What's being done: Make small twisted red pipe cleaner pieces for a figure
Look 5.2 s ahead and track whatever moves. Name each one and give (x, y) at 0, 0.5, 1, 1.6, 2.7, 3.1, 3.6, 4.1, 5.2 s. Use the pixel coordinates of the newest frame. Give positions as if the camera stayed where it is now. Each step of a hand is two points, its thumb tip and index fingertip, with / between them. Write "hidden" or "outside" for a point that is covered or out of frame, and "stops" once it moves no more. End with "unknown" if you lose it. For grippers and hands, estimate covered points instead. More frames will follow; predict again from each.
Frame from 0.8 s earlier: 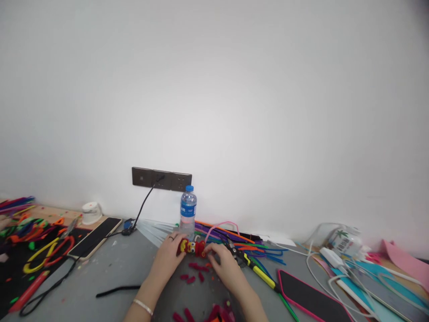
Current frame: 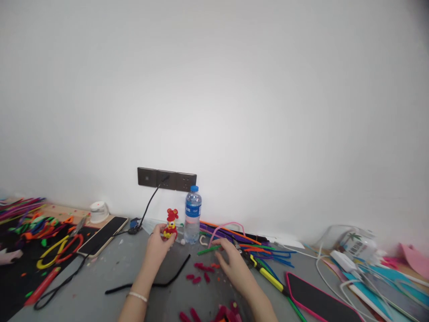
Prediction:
red and yellow pipe cleaner figure: (171, 224) (177, 223) stops
pink pipe cleaner: (225, 224) (225, 224) (225, 224) (225, 224) (225, 224) (231, 224) (262, 276) hidden hidden
black pipe cleaner: hidden hidden hidden hidden hidden hidden (241, 230) hidden (194, 237)
left hand: (173, 233)/(168, 227) (178, 232)/(172, 228) (178, 236)/(180, 232) (199, 260)/(204, 257) (199, 261)/(206, 256) (200, 260)/(207, 257) (199, 256)/(206, 252) (208, 256)/(211, 249) (191, 232)/(196, 240)
right hand: (220, 254)/(211, 247) (220, 254)/(212, 246) (219, 254)/(212, 245) (220, 260)/(213, 258) (236, 244)/(227, 243) (246, 235)/(241, 235) (256, 237)/(251, 234) unknown

